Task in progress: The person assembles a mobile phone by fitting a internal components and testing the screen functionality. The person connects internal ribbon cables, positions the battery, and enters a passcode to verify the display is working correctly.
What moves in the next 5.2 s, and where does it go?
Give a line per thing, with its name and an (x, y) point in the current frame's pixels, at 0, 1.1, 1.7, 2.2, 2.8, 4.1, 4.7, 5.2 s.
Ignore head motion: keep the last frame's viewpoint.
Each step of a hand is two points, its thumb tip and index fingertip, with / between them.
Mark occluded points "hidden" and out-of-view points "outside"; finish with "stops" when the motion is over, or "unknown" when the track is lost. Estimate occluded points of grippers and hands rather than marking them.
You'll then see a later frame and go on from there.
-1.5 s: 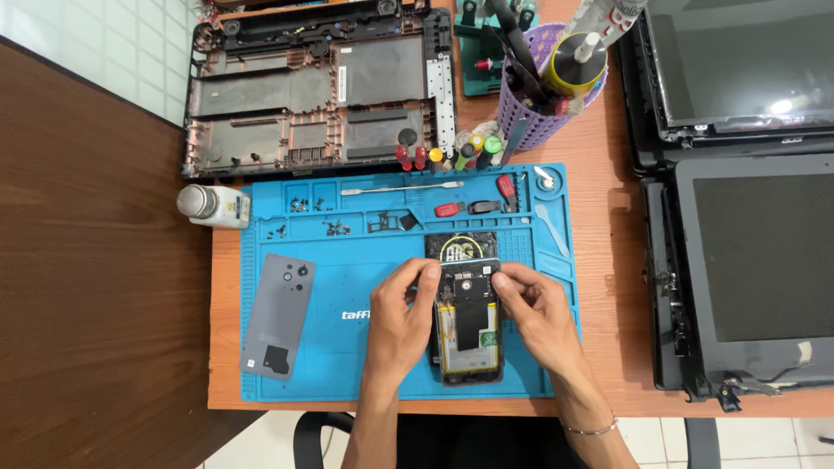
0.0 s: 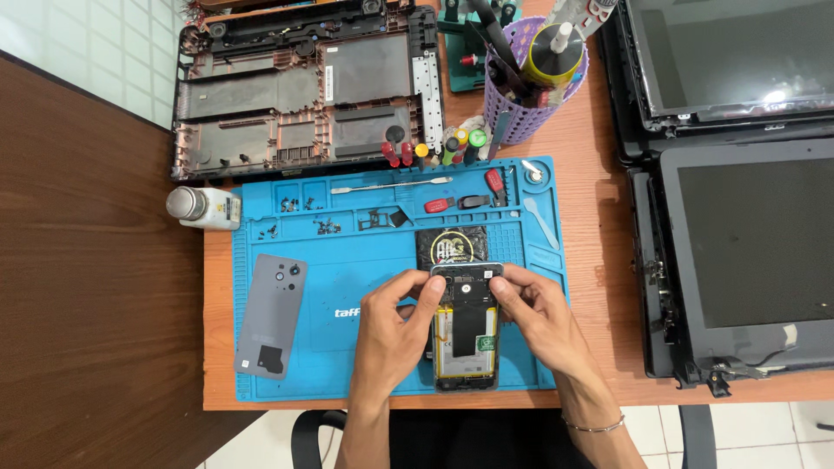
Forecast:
smartphone with back cover removed: (465, 326) (470, 332) (505, 377) (521, 368) (527, 367) (512, 322) stops
left hand: (442, 279)/(443, 286) (431, 272)/(437, 275) (469, 366)/(466, 339) (493, 360)/(508, 349) (517, 374)/(520, 354) (452, 321)/(477, 321) (444, 317)/(484, 312) (462, 320)/(482, 313)
right hand: (495, 283)/(475, 279) (492, 284)/(473, 294) (465, 318)/(460, 322) (469, 311)/(463, 316) (472, 305)/(447, 305) (551, 329)/(551, 308) (548, 327)/(546, 306) (544, 328)/(544, 308)

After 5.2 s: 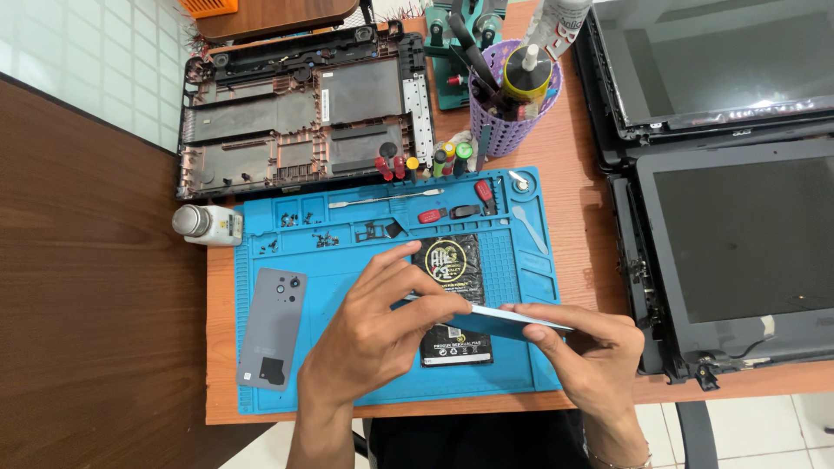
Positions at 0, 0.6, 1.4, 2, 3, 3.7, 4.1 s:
smartphone with back cover removed: (491, 320) (498, 318) (502, 312) (496, 309) (500, 305) (485, 304) (493, 307)
left hand: (446, 313)/(462, 304) (456, 309)/(470, 302) (453, 299)/(470, 292) (461, 303)/(457, 287) (436, 293)/(427, 276) (464, 310)/(453, 278) (494, 316)/(486, 288)
right hand: (527, 323)/(526, 304) (534, 318)/(533, 298) (534, 312)/(531, 294) (542, 309)/(542, 289) (552, 307)/(551, 288) (529, 311)/(525, 286) (512, 317)/(508, 288)

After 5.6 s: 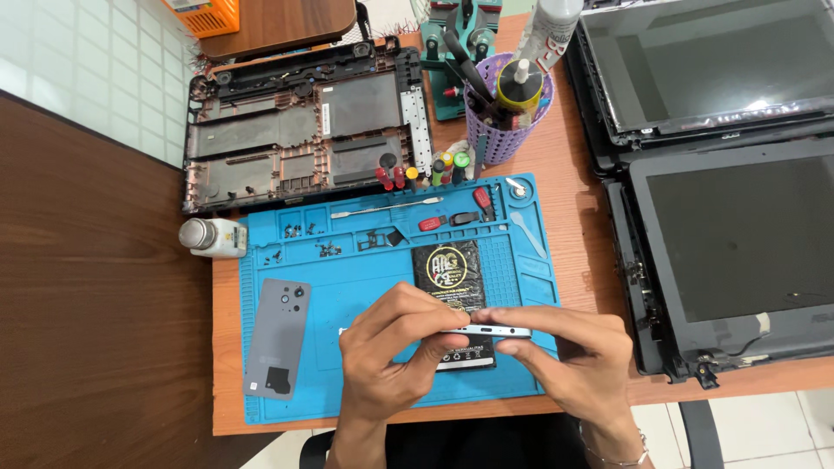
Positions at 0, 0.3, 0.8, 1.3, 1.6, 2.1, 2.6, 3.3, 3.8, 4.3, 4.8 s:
smartphone with back cover removed: (480, 331) (477, 333) (464, 328) (466, 327) (466, 323) (463, 323) (467, 322) (478, 327) (481, 325) (481, 318) (492, 327)
left hand: (471, 335)/(459, 317) (480, 343)/(474, 320) (474, 334)/(459, 312) (481, 335)/(479, 310) (443, 322)/(427, 304) (461, 336)/(454, 313) (437, 327)/(424, 311) (472, 344)/(468, 317) (486, 356)/(506, 321) (480, 347)/(488, 319) (474, 334)/(463, 308)
right hand: (497, 341)/(495, 307) (500, 339)/(498, 312) (490, 331)/(487, 304) (483, 335)/(479, 306) (481, 337)/(484, 296) (482, 330)/(481, 309) (507, 328)/(505, 305) (513, 329)/(514, 309) (511, 327)/(512, 308) (516, 323)/(519, 301) (532, 317)/(533, 296)

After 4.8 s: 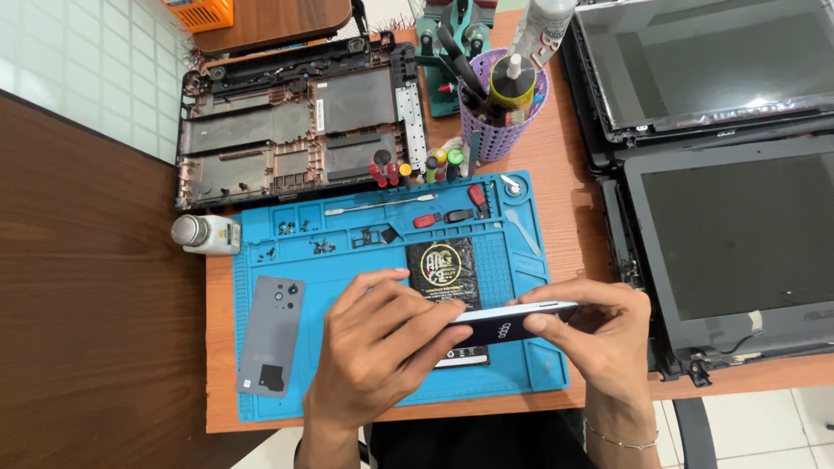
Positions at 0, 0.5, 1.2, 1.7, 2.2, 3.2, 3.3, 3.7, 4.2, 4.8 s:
smartphone with back cover removed: (487, 326) (486, 306) (454, 282) (469, 286) (467, 289) (472, 296) (461, 282) (475, 287) (464, 291) (463, 292)
left hand: (468, 332)/(458, 307) (406, 296)/(404, 285) (373, 282)/(379, 273) (458, 296)/(430, 296) (491, 312)/(430, 285) (455, 339)/(441, 303) (447, 323)/(433, 288) (495, 346)/(479, 289) (439, 311)/(429, 309) (435, 316)/(433, 309)
right hand: (528, 316)/(528, 295) (548, 285)/(543, 269) (516, 290)/(504, 249) (519, 260)/(501, 242) (515, 266)/(493, 245) (512, 265)/(486, 243) (487, 271)/(473, 243) (499, 280)/(461, 258) (478, 289)/(462, 277) (462, 309)/(462, 267)

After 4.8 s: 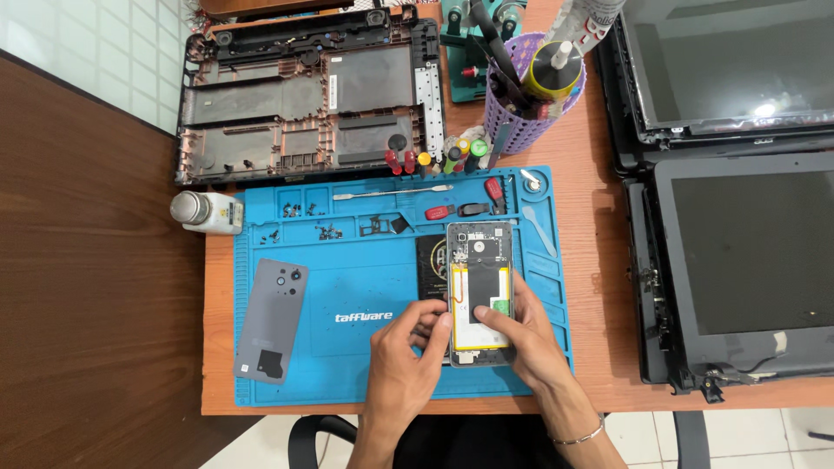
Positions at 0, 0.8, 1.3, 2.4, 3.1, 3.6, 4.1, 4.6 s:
smartphone with back cover removed: (480, 293) (455, 296) (452, 297) (451, 291) stops
left hand: (450, 318)/(446, 309) (428, 316)/(424, 311) (428, 310)/(422, 314) (426, 267)/(417, 254) (426, 270)/(421, 262) (423, 267)/(418, 263) (427, 268)/(422, 255) (426, 264)/(420, 253)
right hand: (477, 311)/(478, 265) (468, 317)/(478, 267) (466, 322)/(479, 273) (455, 298)/(472, 236) stops

